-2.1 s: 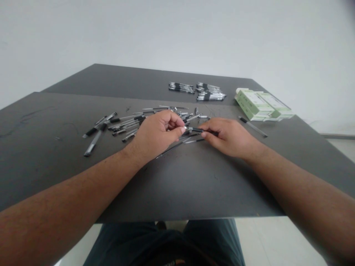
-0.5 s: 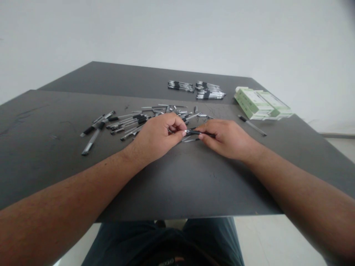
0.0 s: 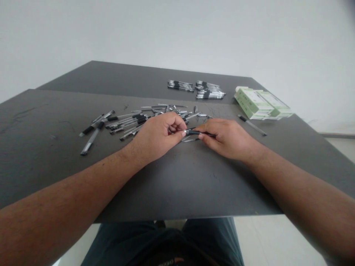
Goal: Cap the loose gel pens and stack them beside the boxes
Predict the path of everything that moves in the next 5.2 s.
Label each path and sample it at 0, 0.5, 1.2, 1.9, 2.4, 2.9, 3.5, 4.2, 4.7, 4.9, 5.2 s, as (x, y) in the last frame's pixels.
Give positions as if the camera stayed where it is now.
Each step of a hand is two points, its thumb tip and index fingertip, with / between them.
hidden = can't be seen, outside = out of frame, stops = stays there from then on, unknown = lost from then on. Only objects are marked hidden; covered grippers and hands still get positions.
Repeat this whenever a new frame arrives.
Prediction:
right hand: (200, 135)/(191, 134) (200, 135)/(192, 133) (201, 135)/(193, 133) (202, 135)/(200, 134) (204, 136)/(203, 134) (204, 135)/(203, 135) (204, 136)/(202, 136) (205, 137)/(204, 137) (204, 137)/(202, 136) (204, 136)/(203, 137) (204, 136)/(202, 139)

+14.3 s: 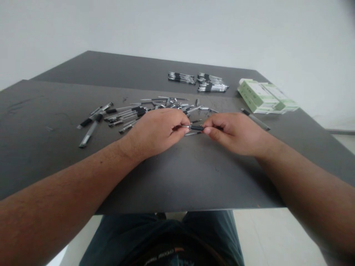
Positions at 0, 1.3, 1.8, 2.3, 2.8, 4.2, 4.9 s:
right hand: (205, 130)/(205, 134) (205, 130)/(202, 131) (208, 126)/(205, 129) (206, 128)/(203, 127) (206, 128)/(204, 128) stops

